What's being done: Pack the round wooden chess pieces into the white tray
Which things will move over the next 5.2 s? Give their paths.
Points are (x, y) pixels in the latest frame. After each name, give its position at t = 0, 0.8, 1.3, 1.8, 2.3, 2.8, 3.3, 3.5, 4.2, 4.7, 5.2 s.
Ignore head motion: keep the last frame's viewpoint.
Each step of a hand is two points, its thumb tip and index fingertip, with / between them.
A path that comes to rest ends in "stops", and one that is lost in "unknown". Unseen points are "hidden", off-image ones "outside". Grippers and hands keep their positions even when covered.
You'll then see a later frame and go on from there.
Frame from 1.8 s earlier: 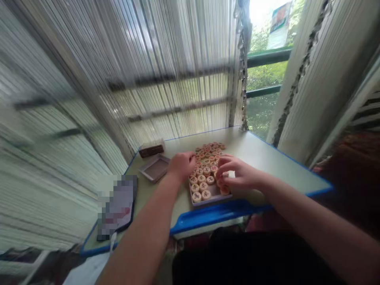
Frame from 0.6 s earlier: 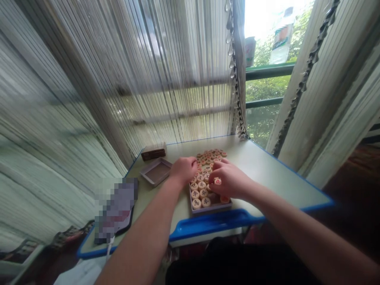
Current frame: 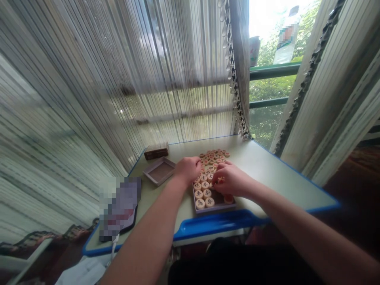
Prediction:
left hand: (200, 162)/(201, 163) (200, 162)/(201, 163) (199, 162)/(201, 163) (199, 162)/(200, 163) (194, 161)/(198, 160) (192, 163)/(198, 159) (195, 158)/(199, 156) (195, 154)/(198, 153) (196, 160)/(201, 158) (199, 155)/(200, 156) (201, 152)/(201, 154)
right hand: (215, 186)/(213, 185) (215, 187)/(213, 187) (215, 183)/(214, 183) (216, 172)/(213, 172) (220, 163)/(218, 162) (225, 163)/(221, 161) (214, 154)/(210, 154) (206, 150)/(203, 149) (202, 155)/(203, 155) (200, 154)/(203, 152) (202, 151)/(204, 151)

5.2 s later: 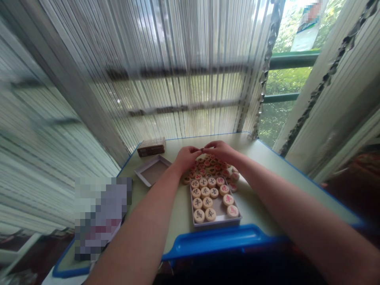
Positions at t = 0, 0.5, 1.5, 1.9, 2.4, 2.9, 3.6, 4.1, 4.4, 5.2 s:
round wooden chess piece with black character: (202, 150) (201, 153) (209, 159) (217, 176) (213, 189) stops
left hand: (202, 151)/(201, 153) (201, 153)/(201, 156) (210, 162)/(209, 165) (197, 168)/(204, 166) (196, 169)/(199, 167) stops
right hand: (203, 151)/(205, 151) (202, 155)/(200, 152) (209, 167)/(208, 160) (216, 182)/(214, 175) (215, 198)/(214, 190) (216, 194)/(214, 187) (215, 196)/(214, 190) (216, 197)/(212, 189) (216, 197)/(213, 189) (216, 197)/(215, 190)

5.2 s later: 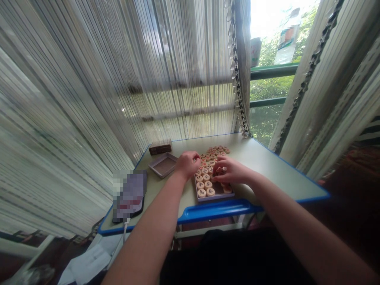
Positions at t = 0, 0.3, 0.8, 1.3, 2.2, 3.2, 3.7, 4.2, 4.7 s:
left hand: (198, 159)/(200, 161) (198, 159)/(200, 160) (199, 159)/(201, 160) (199, 159)/(200, 160) (200, 159)/(203, 158) (215, 149)/(217, 150) (215, 149)/(216, 150) (210, 147)/(212, 145) (218, 160)/(219, 157)
right hand: (214, 180)/(214, 176) (214, 179)/(214, 175) (214, 180)/(214, 176) (219, 171)/(215, 172) (226, 156)/(223, 153) (228, 147)/(226, 146) (219, 151)/(218, 151) (223, 150)/(221, 150) (225, 165)/(222, 163)

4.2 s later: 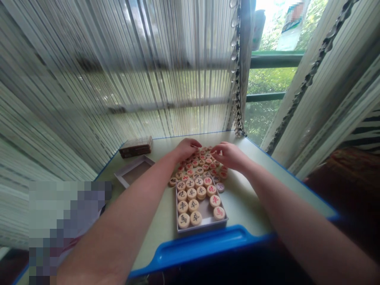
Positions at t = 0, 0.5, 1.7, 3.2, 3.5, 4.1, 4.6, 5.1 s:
round wooden chess piece with black character: hidden (210, 167) (205, 169) (207, 164) (208, 180) (209, 203) stops
left hand: (199, 149)/(201, 147) (208, 168)/(209, 164) (195, 172)/(201, 153) (175, 171)/(178, 164) (171, 181)/(173, 178) (176, 183)/(176, 182) stops
right hand: (214, 155)/(212, 155) (216, 175)/(212, 172) (207, 171)/(204, 170) (206, 173)/(206, 168) (209, 194)/(208, 184) (210, 224)/(208, 214) (213, 219)/(207, 212) (213, 215)/(206, 212)

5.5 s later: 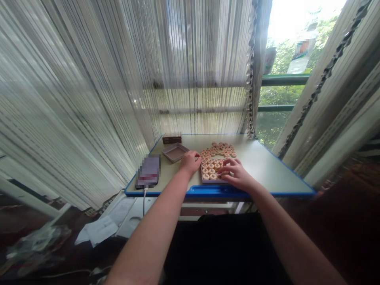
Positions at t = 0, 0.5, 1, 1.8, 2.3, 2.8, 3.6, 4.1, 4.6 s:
left hand: (200, 157)/(200, 158) (198, 158)/(200, 158) (192, 156)/(198, 154) (210, 147)/(207, 149) (210, 141)/(207, 140) (210, 139)/(209, 140) (211, 139)/(211, 143) stops
right hand: (222, 176)/(218, 175) (222, 175)/(218, 176) (223, 175)/(219, 175) (215, 144)/(212, 144) (211, 146)/(209, 141) (211, 144)/(209, 141) (212, 144)/(211, 140) stops

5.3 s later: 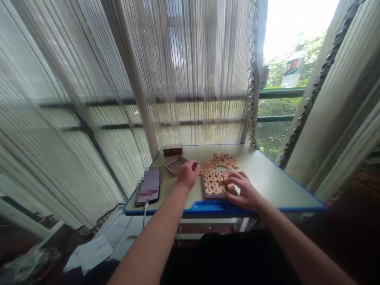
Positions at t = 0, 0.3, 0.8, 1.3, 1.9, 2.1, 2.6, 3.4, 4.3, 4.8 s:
round wooden chess piece: hidden hidden hidden hidden hidden hidden hidden hidden (203, 154) (221, 151)
left hand: (198, 165)/(199, 165) (197, 169)/(198, 169) (196, 169)/(198, 166) (196, 170)/(199, 167) (195, 169)/(198, 168) (195, 169)/(198, 169) (199, 168)/(201, 166) (216, 158)/(216, 159) (207, 156)/(206, 154) (222, 153)/(219, 153)
right hand: (226, 193)/(225, 189) (226, 194)/(224, 189) (224, 193)/(222, 190) (225, 194)/(222, 189) (226, 190)/(223, 188) (226, 191)/(224, 190) (228, 186)/(225, 184) (233, 150)/(232, 150) (232, 151)/(231, 152) (224, 155)/(223, 153)

